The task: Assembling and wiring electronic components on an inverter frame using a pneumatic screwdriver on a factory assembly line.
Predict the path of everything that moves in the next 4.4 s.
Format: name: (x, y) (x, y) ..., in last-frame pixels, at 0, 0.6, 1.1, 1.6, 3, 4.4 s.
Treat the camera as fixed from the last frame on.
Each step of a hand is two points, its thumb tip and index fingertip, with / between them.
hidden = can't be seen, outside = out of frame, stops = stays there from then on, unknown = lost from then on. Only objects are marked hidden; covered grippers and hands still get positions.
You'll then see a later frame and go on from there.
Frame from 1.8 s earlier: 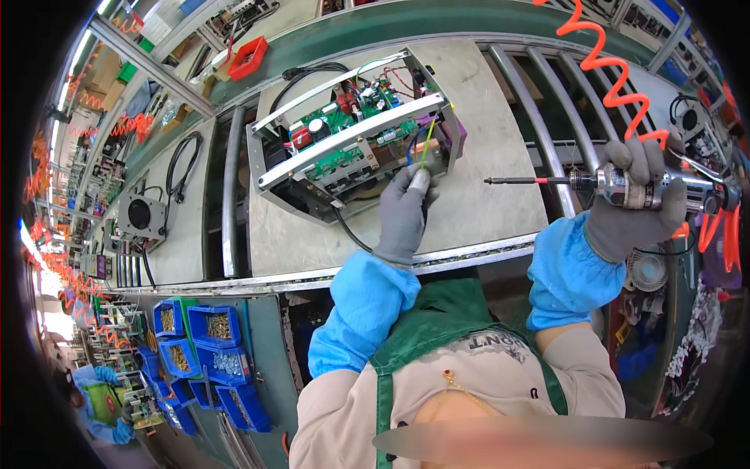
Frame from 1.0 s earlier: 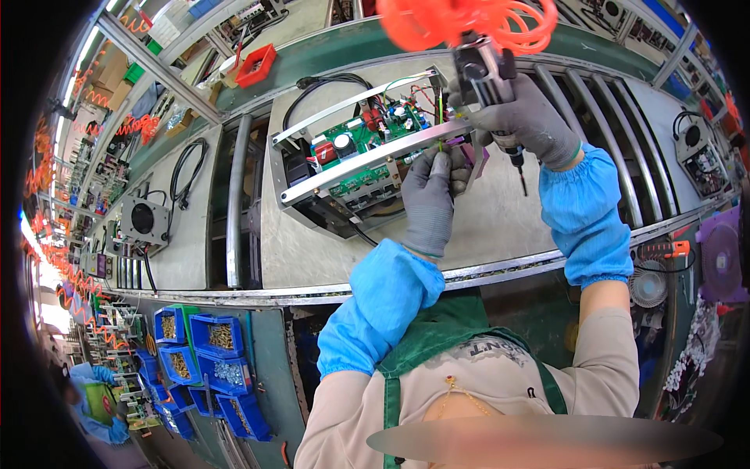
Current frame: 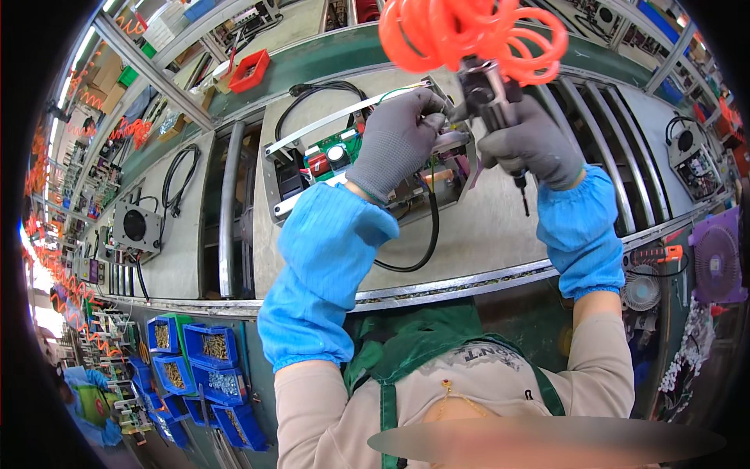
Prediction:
pneumatic screwdriver: (495, 111) (599, 82) (571, 69) (521, 44) (494, 33) (555, 433)
inverter chassis with top rails: (357, 158) (366, 162) (362, 166) (363, 164) (371, 156) (646, 158)
left hand: (437, 117)/(442, 114) (446, 135)/(456, 123) (438, 137)/(449, 124) (439, 134)/(448, 123) (436, 143)/(447, 128) (305, 274)/(304, 273)
right hand: (486, 148)/(477, 129) (649, 72)/outside (603, 50)/(563, 30) (496, 25)/outside (481, 11)/(465, 4) (509, 427)/(536, 389)

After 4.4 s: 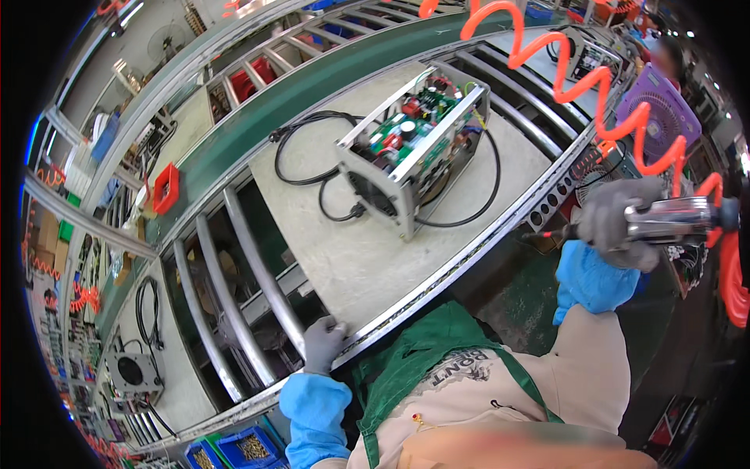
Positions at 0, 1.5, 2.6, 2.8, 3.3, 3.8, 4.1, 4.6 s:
pneumatic screwdriver: (650, 222) (515, 199) (514, 201) (519, 205) (532, 224) (552, 228) (534, 240) (534, 240)
inverter chassis with purple front panel: (132, 375) (132, 375) (152, 355) (170, 334) (248, 267) (350, 200) (348, 195) (347, 189)
grey pallet board: (158, 358) (175, 342) (225, 321) (256, 300) (328, 251) (403, 216) (388, 212) (388, 212)
left hand: (340, 331)/(337, 332) (187, 374)/(176, 377) (244, 326)/(237, 322) (281, 296)/(273, 294) (386, 235)/(372, 229) (436, 266)/(426, 252) (321, 297)/(309, 294) (327, 273)/(317, 278)
right hand: (627, 255)/(621, 209) (531, 220)/(534, 202) (521, 215)/(521, 201) (521, 218)/(520, 202) (516, 231)/(522, 216) (524, 243)/(524, 231) (523, 250)/(526, 236) (417, 172)/(425, 162)

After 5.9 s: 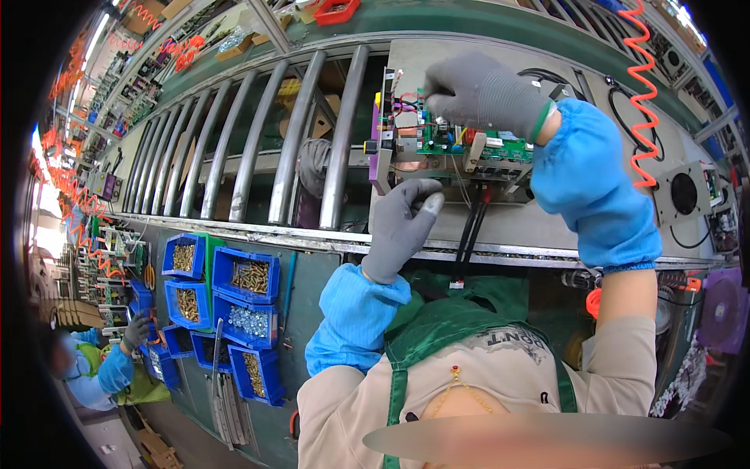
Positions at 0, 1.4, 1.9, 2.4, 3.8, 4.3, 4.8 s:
inverter chassis with purple front panel: (463, 141) (432, 143) (438, 144) (440, 144) (465, 130) stops
left hand: (437, 200)/(434, 186) (410, 160)/(426, 156) (428, 168)/(441, 152) (429, 168)/(440, 151) (469, 229)/(477, 192) (465, 202)/(473, 180) (463, 176)/(464, 159)
right hand: (441, 96)/(443, 90) (423, 141)/(419, 133) (435, 135)/(432, 129) (435, 136)/(435, 129) (493, 197)/(481, 183) (501, 102)/(490, 96) (495, 173)/(448, 157)

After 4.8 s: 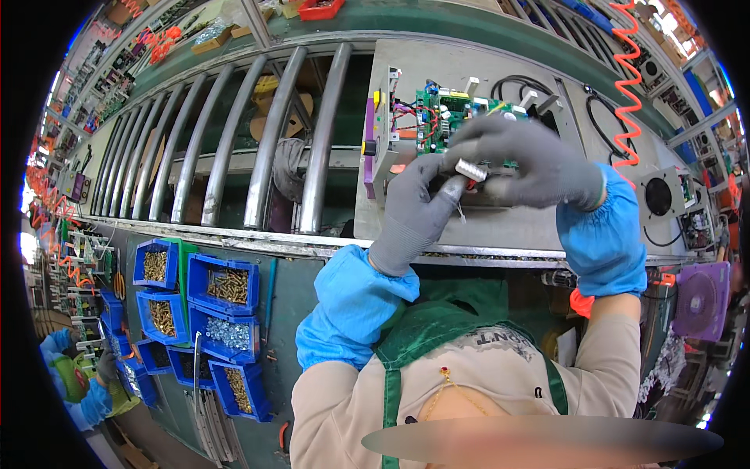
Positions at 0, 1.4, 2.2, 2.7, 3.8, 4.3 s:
inverter chassis with purple front panel: (463, 131) (479, 141) (465, 149) (457, 143) (441, 140) (441, 137)
left hand: (458, 181)/(459, 163) (460, 111)/(432, 105) (462, 108)/(443, 104) (475, 197)/(475, 187) (498, 183)/(481, 177) (465, 156)/(460, 155)
right hand: (492, 178)/(450, 162) (475, 166)/(470, 154) (479, 127)/(483, 119) (479, 127)/(476, 118) (469, 128)/(469, 118) (468, 131)/(461, 121)

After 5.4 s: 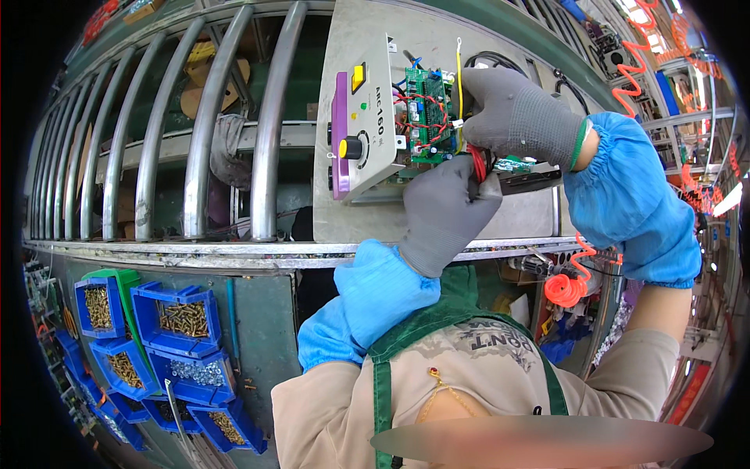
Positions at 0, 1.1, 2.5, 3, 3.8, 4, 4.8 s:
inverter chassis with purple front panel: (434, 127) (430, 126) (422, 123) (425, 122) (434, 125) (429, 124) (444, 140)
left hand: (496, 179)/(477, 181) (441, 164)/(424, 150) (456, 160)/(429, 135) (457, 142)/(425, 126) (454, 148)/(441, 130) (451, 151)/(434, 137) (394, 186)/(384, 162)
right hand: (464, 126)/(464, 98) (460, 122)/(445, 104) (462, 137)/(474, 122) (457, 126)/(468, 121) (462, 126)/(475, 123) (456, 131)/(470, 124) (429, 70)/(417, 62)

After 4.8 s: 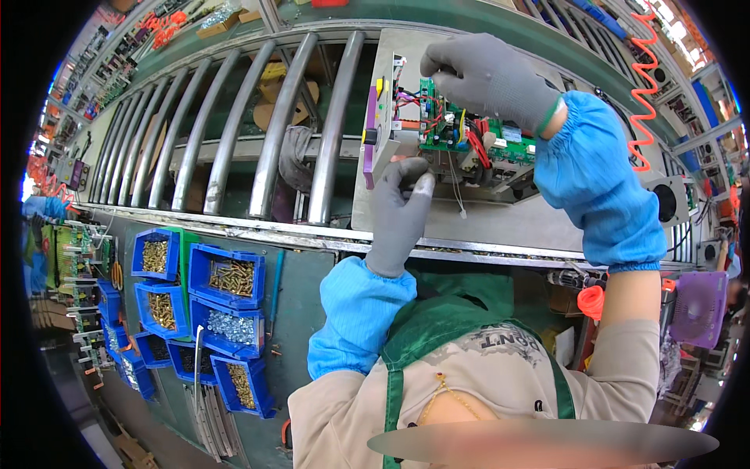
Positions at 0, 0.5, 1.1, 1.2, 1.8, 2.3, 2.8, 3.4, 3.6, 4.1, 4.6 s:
inverter chassis with purple front panel: (463, 138) (456, 142) (463, 133) (462, 132) (462, 134) (459, 137) (461, 139) (456, 137) (458, 139) (478, 132) (478, 132)
left hand: (426, 179)/(420, 161) (400, 124)/(415, 113) (406, 115)/(414, 107) (416, 118)/(420, 110) (415, 121)/(426, 107) (420, 137)/(423, 123) (417, 130)/(419, 119) (418, 149)/(428, 133) (421, 153)/(430, 137) (409, 178)/(418, 172) (479, 257)/(479, 254)
right hand: (441, 80)/(434, 76) (419, 101)/(422, 97) (454, 71)/(447, 70) (462, 79)/(454, 77) (430, 114)/(428, 103) (408, 110)/(414, 112) (418, 100)/(420, 96) (432, 113)/(429, 107) (437, 115)/(437, 107) (512, 286)/(514, 273) (591, 286)/(591, 273)

